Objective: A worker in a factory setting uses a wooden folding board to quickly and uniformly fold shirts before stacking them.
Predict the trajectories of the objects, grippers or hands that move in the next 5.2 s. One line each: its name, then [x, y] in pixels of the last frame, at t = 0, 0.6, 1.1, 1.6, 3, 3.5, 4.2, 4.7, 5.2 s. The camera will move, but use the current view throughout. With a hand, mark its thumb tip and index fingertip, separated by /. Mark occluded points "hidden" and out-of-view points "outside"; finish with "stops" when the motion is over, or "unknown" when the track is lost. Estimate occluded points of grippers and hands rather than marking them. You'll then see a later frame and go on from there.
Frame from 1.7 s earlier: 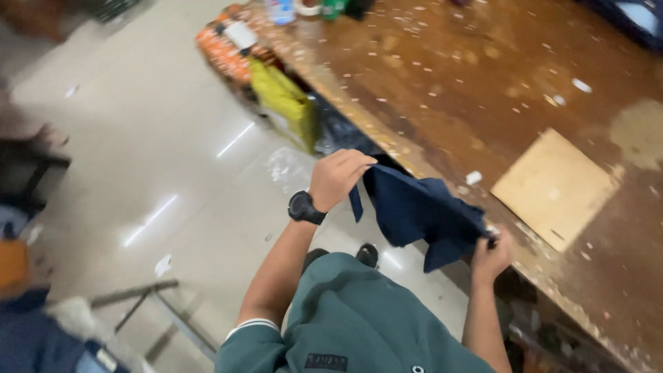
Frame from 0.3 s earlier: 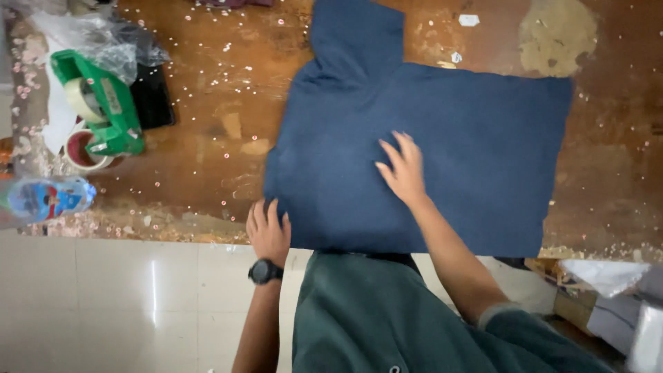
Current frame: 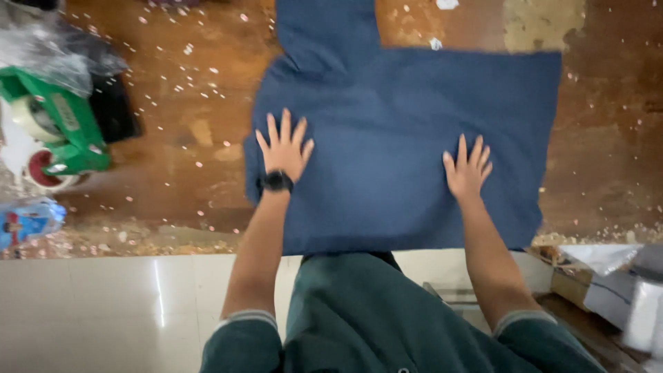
navy short-sleeved shirt: [399, 150] [387, 134] [372, 128] [365, 121] [366, 124] [377, 124] [390, 124] [425, 126] [425, 126]
wooden folding board: hidden hidden hidden hidden hidden [574, 147] [419, 139] [293, 165] [301, 163]
left hand: [311, 143]/[303, 123] [331, 161]/[321, 142] [437, 203]/[443, 181] [453, 208]/[460, 187] [453, 208]/[458, 186] [458, 212]/[460, 188] [310, 243]/[293, 228] [245, 209]/[228, 192] [246, 209]/[230, 192]
right hand: [445, 159]/[462, 141] [504, 176]/[525, 159] [518, 191]/[533, 174] [527, 176]/[544, 174] [530, 179]/[533, 185] [622, 181]/[620, 176] [500, 146]/[500, 142] [317, 139]/[316, 123] [470, 251]/[484, 248]

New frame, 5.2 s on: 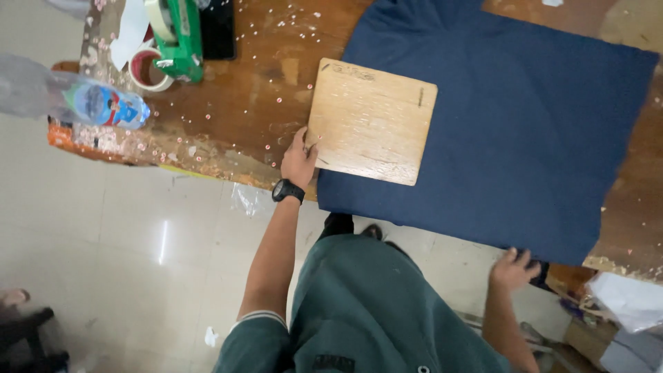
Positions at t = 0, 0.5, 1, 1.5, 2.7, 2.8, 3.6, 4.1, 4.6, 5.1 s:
navy short-sleeved shirt: [482, 135] [482, 135] [463, 154] [463, 124] [452, 114] [454, 117] [463, 129] [451, 136] [450, 153] [445, 150]
wooden folding board: [371, 122] [367, 104] stops
left hand: [315, 148]/[305, 128] [299, 197]/[293, 195] [336, 252]/[334, 243] [372, 95]/[368, 83] [457, 162]/[457, 143] [459, 163]/[458, 144] [414, 4]/outside outside [392, 94]/[378, 84] [442, 152]/[429, 135]
right hand: [513, 250]/[527, 251] [487, 253]/[483, 251] [524, 275]/[512, 261] [633, 210]/[631, 229] [616, 214]/[621, 226] [657, 238]/[644, 237] [617, 65]/[634, 43] [639, 74]/[648, 69] [593, 195]/[601, 183] [577, 216]/[595, 199]

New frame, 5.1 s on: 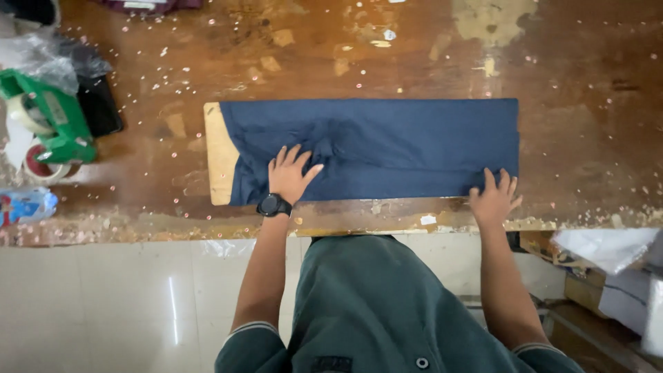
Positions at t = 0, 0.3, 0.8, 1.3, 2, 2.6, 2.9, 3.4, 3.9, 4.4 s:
navy short-sleeved shirt: [373, 150] [374, 150] [373, 145] [376, 146] [368, 160] [355, 163] [355, 162] [302, 173] [244, 162] [215, 150]
wooden folding board: [220, 153] [220, 153] [220, 153] [220, 153] [220, 153] [220, 153] [220, 153] [220, 153] [216, 152] [243, 137]
left hand: [321, 169]/[309, 155] [342, 148]/[337, 132] [410, 162]/[409, 147] [490, 191]/[501, 169] [508, 203]/[511, 178] [398, 192]/[391, 189] [418, 205]/[393, 200] [358, 192]/[369, 188] [229, 201]/[236, 203] [208, 212]/[204, 229]
right hand: [476, 192]/[487, 171] [448, 176]/[463, 155] [510, 151]/[525, 137] [517, 132]/[527, 110] [505, 121]/[506, 112] [427, 144]/[415, 129] [453, 156]/[435, 154] [343, 143]/[344, 140] [190, 138]/[184, 130] [234, 103]/[217, 77]

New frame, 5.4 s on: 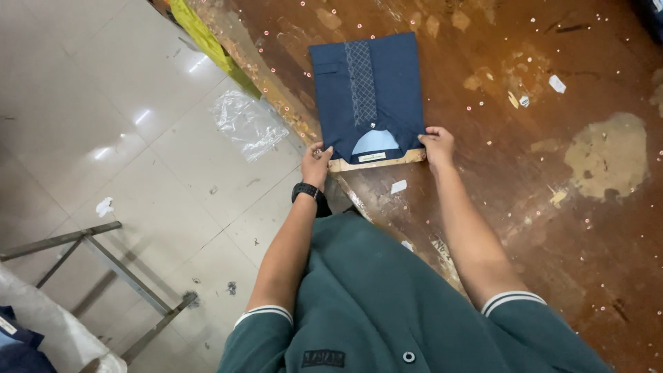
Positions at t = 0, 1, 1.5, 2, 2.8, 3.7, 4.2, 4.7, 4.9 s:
navy short-sleeved shirt: [367, 98] [365, 79] [374, 81] [370, 89] [455, 183] [543, 230] [637, 177] outside outside
wooden folding board: [377, 161] [407, 230] [531, 155] stops
left hand: [331, 149]/[322, 146] [337, 125]/[340, 116] [341, 138]/[345, 131] [335, 134]/[323, 132] [407, 166]/[405, 157] [477, 209]/[474, 196] [573, 166]/[589, 158] outside outside
right hand: [419, 136]/[427, 129] [417, 283]/[416, 283] [470, 215]/[478, 220] [408, 124]/[418, 122] [435, 236]/[432, 241] [540, 266]/[551, 269] [611, 223]/[631, 203] outside outside

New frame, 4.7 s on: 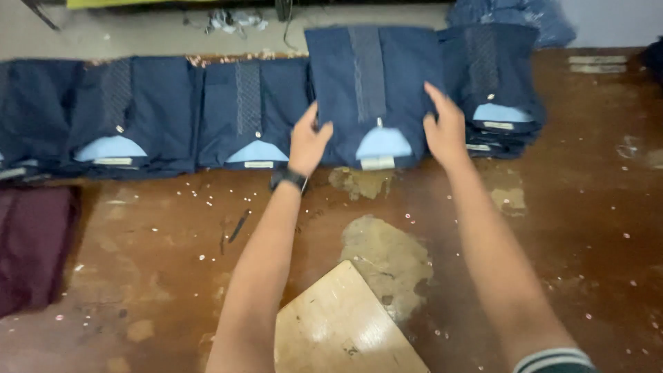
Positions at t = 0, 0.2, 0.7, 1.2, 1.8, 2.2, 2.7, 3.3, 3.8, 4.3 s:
navy short-sleeved shirt: [375, 95] [362, 78] [360, 97] [360, 97] hidden hidden hidden hidden hidden hidden
left hand: [332, 123]/[324, 98] [321, 117]/[311, 98] [310, 263]/[311, 245] outside outside outside outside unknown
right hand: [432, 116]/[426, 84] [416, 113]/[407, 104] [397, 310]/[398, 287] outside outside outside outside outside outside outside

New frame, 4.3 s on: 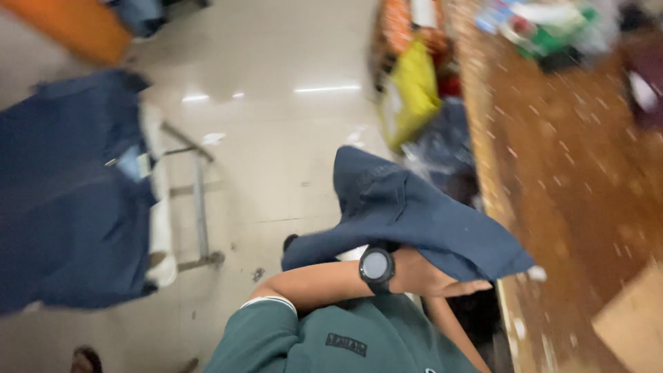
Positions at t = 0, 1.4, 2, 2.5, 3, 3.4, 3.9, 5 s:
navy short-sleeved shirt: [414, 218] [555, 254] outside outside [608, 213] [598, 245] [615, 256] [576, 260]
left hand: [499, 287]/[473, 271] outside [592, 272]/[580, 286] [546, 193]/[550, 209] [580, 139]/[589, 130] [605, 170]/[618, 160] [615, 194]/[627, 182] [625, 301]/[643, 296]
right hand: [425, 205]/[437, 203] [494, 315]/[489, 313] outside outside [616, 266]/[642, 272] [620, 314]/[640, 328] [641, 337]/[661, 344] unknown

